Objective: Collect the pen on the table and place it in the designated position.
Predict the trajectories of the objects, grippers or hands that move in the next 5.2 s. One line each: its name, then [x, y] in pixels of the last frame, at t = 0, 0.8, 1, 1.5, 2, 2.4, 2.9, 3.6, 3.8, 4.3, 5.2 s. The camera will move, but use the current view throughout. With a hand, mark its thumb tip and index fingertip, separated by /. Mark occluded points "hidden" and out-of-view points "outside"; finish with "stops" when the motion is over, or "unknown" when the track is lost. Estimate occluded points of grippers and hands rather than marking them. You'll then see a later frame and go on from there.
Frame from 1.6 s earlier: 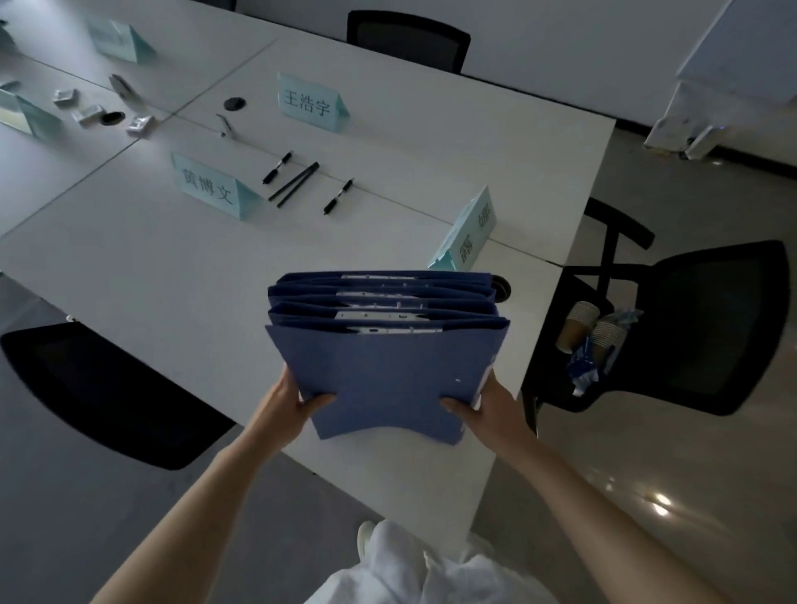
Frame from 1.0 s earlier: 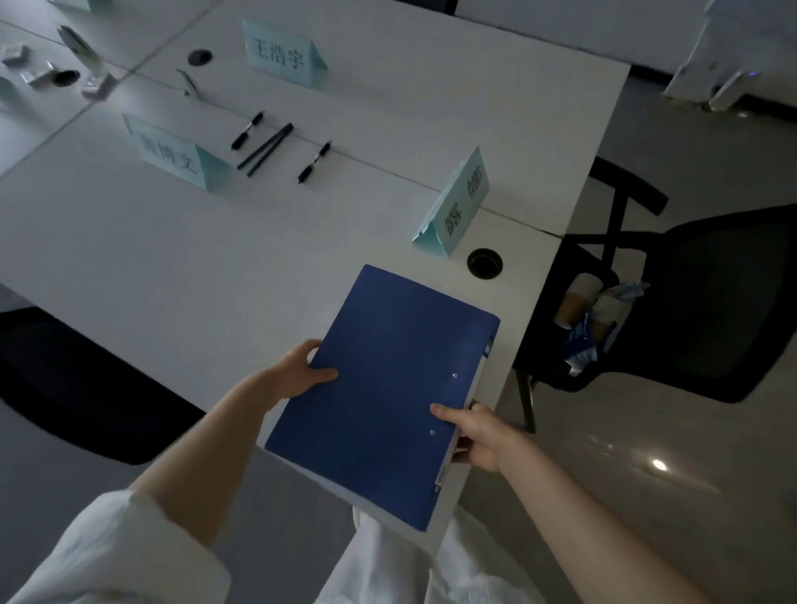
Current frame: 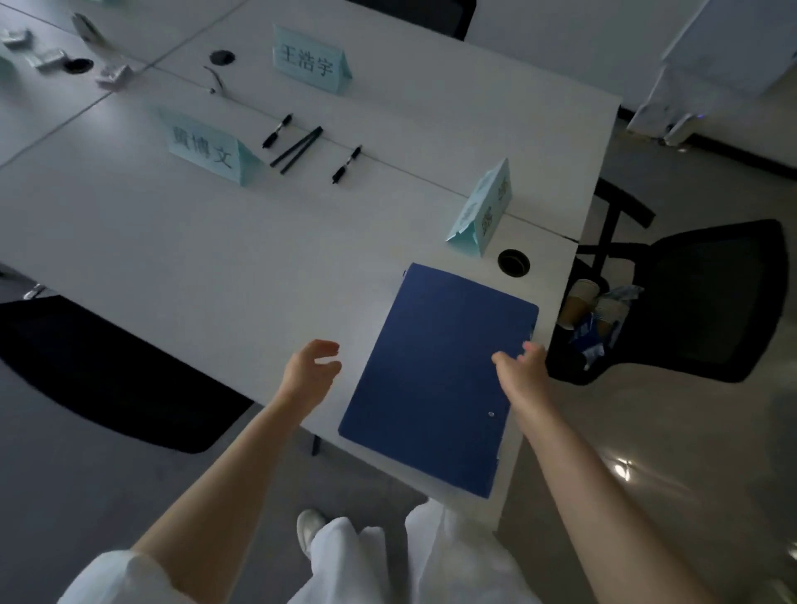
black gel pen: [346, 164] [346, 164] [346, 164] [346, 164] [347, 167] [327, 140] [311, 127] [315, 129] [290, 167] [44, 278] outside
black gel pen: [276, 131] [276, 131] [276, 131] [276, 131] [276, 131] [276, 131] [280, 126] [262, 125] [222, 170] outside outside
dark green pencil: [294, 148] [294, 148] [294, 148] [294, 148] [306, 137] [269, 98] [279, 124] [257, 132] [218, 187] outside outside
dark green pencil: [300, 152] [300, 152] [300, 152] [300, 152] [300, 152] [300, 152] [296, 157] [317, 158] [288, 183] [46, 288] outside
left hand: [334, 366]/[337, 349] [214, 332]/[226, 319] [239, 255]/[248, 246] [283, 147]/[292, 144] [293, 151]/[297, 147] [260, 112]/[261, 108] [275, 132]/[266, 136] [261, 131]/[260, 146] [219, 174]/[229, 187] outside outside
right hand: [497, 354]/[519, 341] [333, 321]/[340, 314] [338, 247]/[336, 244] [349, 153]/[348, 154] [348, 155]/[360, 161] [321, 127]/[325, 137] [310, 135]/[317, 138] [307, 132]/[312, 143] [285, 162]/[284, 166] [36, 273]/[14, 276] outside

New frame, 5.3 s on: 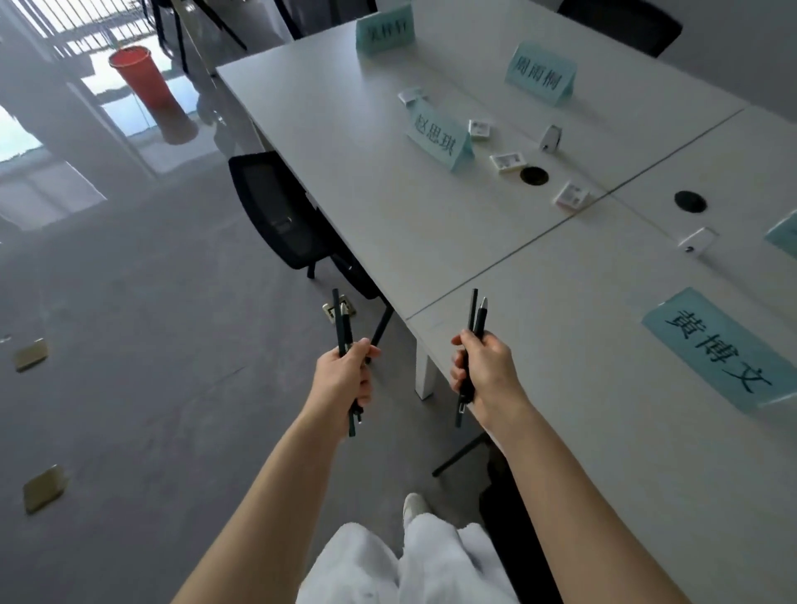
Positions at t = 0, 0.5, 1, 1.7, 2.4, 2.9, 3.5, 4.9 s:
black gel pen: [474, 351] [465, 260] [523, 234] [588, 177] [580, 178] [500, 95] [481, 115] [480, 216]
black gel pen: [351, 357] [371, 241] [453, 192] [524, 139] [519, 154] [481, 77] [420, 84] [403, 176]
dark green pencil: [344, 361] [366, 233] [461, 171] [533, 136] [531, 146] [490, 74] [426, 80] [410, 157]
dark green pencil: [467, 357] [455, 248] [514, 220] [578, 175] [586, 165] [505, 76] [487, 97] [480, 205]
small pink sticky-note pack: [572, 196] [572, 196] [572, 196] [572, 196] [569, 187] [492, 104] [478, 121] [463, 221]
small yellow sticky-note pack: [508, 161] [508, 161] [508, 161] [508, 161] [518, 161] [480, 89] [419, 90] [414, 187]
small green sticky-note pack: [479, 129] [479, 129] [479, 129] [479, 129] [479, 129] [479, 129] [475, 125] [454, 232]
small blue sticky-note pack: [412, 96] [412, 96] [412, 96] [412, 96] [412, 96] [412, 96] [415, 95] [415, 208]
left hand: [366, 343]/[378, 358] [385, 235]/[391, 243] [454, 207]/[461, 209] [514, 153]/[509, 146] [522, 166]/[509, 153] [484, 90]/[469, 79] [423, 92]/[410, 84] [426, 193]/[411, 196]
right hand: [463, 335]/[456, 347] [456, 252]/[448, 250] [509, 228]/[507, 224] [564, 179]/[570, 185] [557, 187]/[588, 193] [482, 102]/[506, 108] [470, 126]/[492, 121] [442, 223]/[477, 232]

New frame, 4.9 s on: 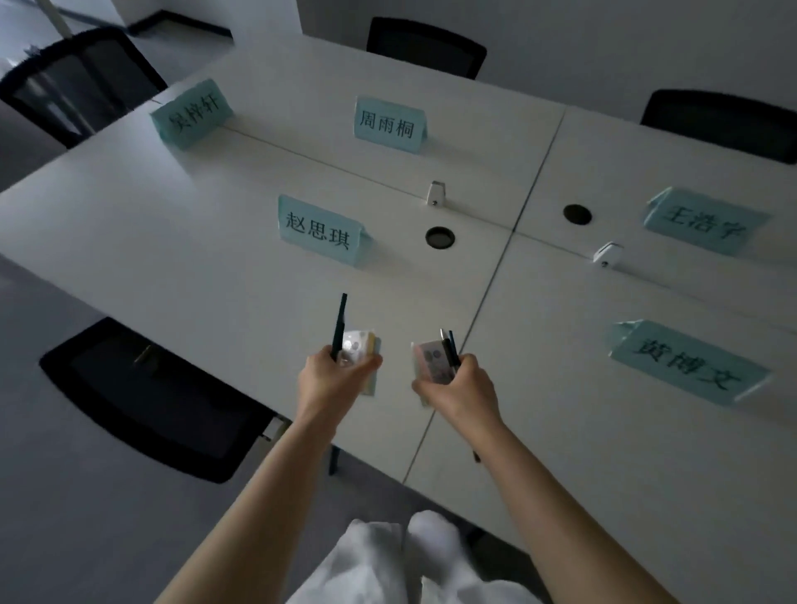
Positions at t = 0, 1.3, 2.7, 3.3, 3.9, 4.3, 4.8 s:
black gel pen: [448, 351] outside outside outside outside outside outside
black gel pen: [337, 341] outside outside outside outside outside outside
dark green pencil: [340, 321] outside outside outside outside outside outside
dark green pencil: [456, 355] outside outside outside outside outside outside
small pink sticky-note pack: [431, 362] outside outside outside stops
small yellow sticky-note pack: [357, 349] outside outside outside stops
small green sticky-note pack: [426, 377] outside outside outside hidden hidden hidden
small blue sticky-note pack: [369, 371] outside outside outside hidden hidden hidden
left hand: [378, 355]/[358, 361] outside outside outside outside outside outside
right hand: [414, 382]/[449, 365] outside outside outside outside outside outside

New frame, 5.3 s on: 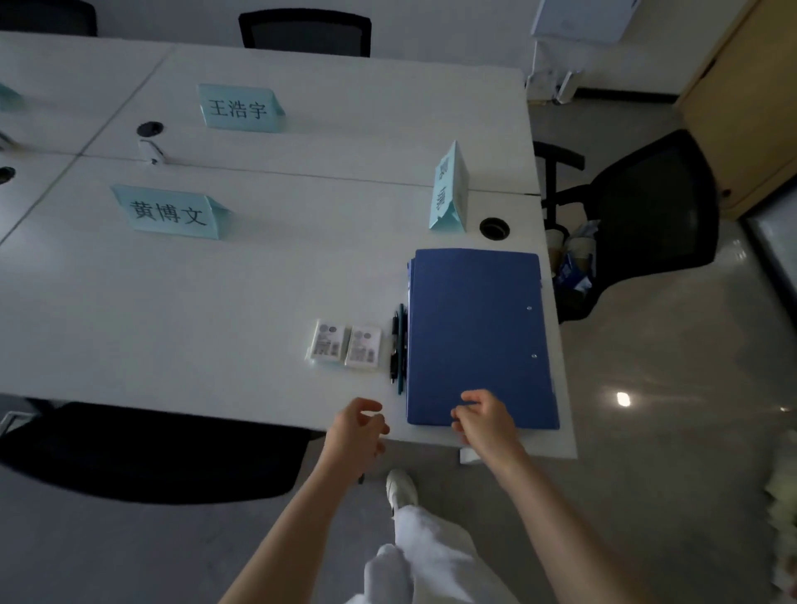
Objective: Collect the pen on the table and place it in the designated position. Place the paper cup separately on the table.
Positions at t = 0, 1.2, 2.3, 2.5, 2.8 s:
left hand: [375, 421]/[382, 413] [629, 332]/[627, 314] [563, 236]/[555, 244] [550, 251]/[536, 262] [548, 261]/[535, 271]
right hand: [459, 409]/[459, 399] [672, 290]/[664, 286] [580, 202]/[571, 205] [564, 214]/[556, 216] [559, 230]/[551, 232]

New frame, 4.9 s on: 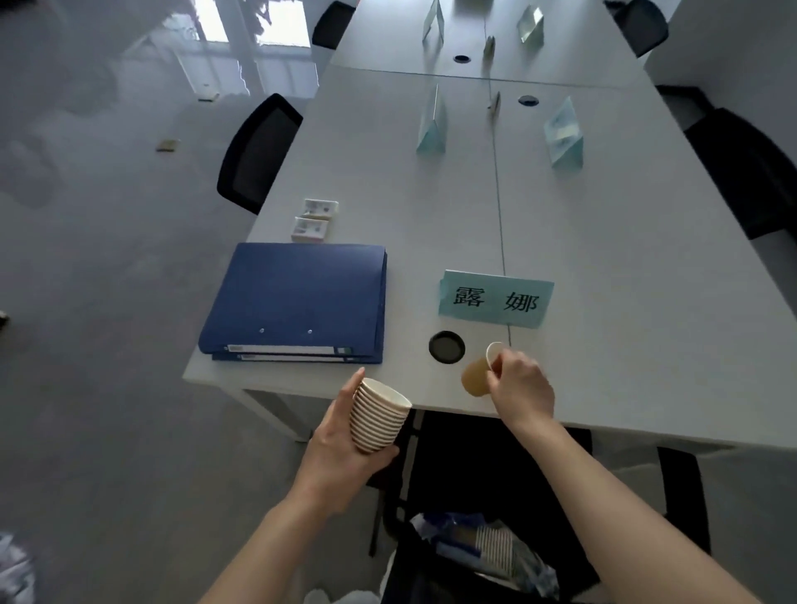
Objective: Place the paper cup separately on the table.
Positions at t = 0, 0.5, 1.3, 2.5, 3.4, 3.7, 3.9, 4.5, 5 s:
stack of brown paper cups: [376, 417] [372, 408] [71, 433] [88, 173] [213, 76] [244, 67] [254, 66] [246, 47] [238, 12]
brown paper cup: [483, 371] [471, 356] [282, 372] hidden hidden hidden hidden hidden hidden
brown paper cup: hidden hidden [121, 404] [133, 165] [303, 121] [336, 134] stops
left hand: [396, 449]/[363, 369] [394, 438]/[358, 368] [92, 465]/[70, 393] [99, 192]/[85, 145] [213, 91]/[221, 57] [241, 82]/[252, 50] [251, 81]/[262, 50] [240, 53]/[257, 40] [233, 20]/[248, 4]
right hand: [492, 367]/[498, 369] [477, 383]/[490, 372] [70, 425]/[72, 420] [108, 141]/[110, 139] [283, 98]/[285, 99] [315, 120]/[314, 118] [309, 124]/[312, 120] [253, 39]/[254, 36] [240, 5]/[242, 6]

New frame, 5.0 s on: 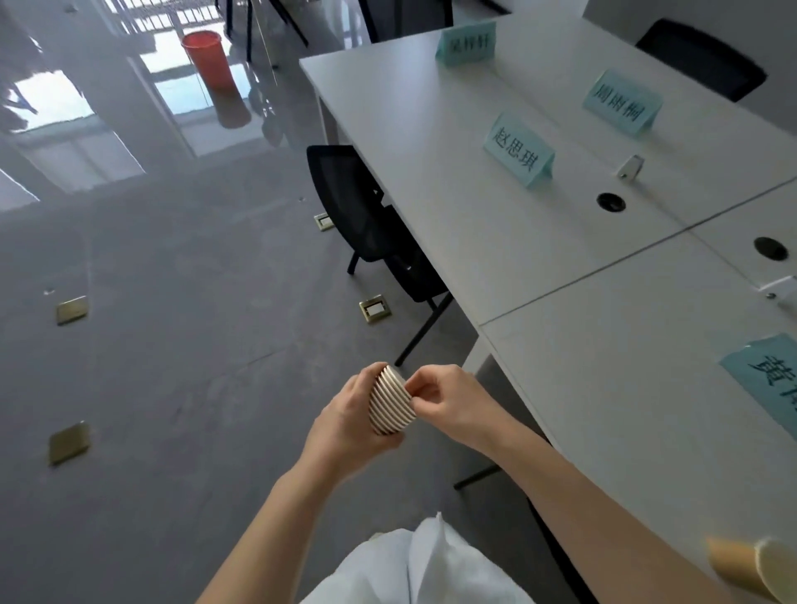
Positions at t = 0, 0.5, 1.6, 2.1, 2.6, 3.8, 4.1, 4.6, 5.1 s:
stack of brown paper cups: [390, 402] [363, 253] [370, 167] [310, 149] [205, 115] outside outside outside outside
brown paper cup: [403, 389] [401, 232] hidden [462, 196] [462, 196] hidden hidden hidden hidden
brown paper cup: hidden hidden hidden [315, 133] [212, 95] outside outside outside [403, 7]
left hand: [404, 438]/[386, 363] [374, 274]/[359, 229] [383, 182]/[366, 147] [322, 161]/[305, 133] [216, 127]/[198, 103] [239, 6]/outside outside outside outside
right hand: [410, 399]/[400, 389] [419, 219]/[419, 212] [422, 150]/[421, 152] [320, 140]/[311, 134] [219, 99]/[219, 91] outside outside outside [400, 10]/[401, 11]

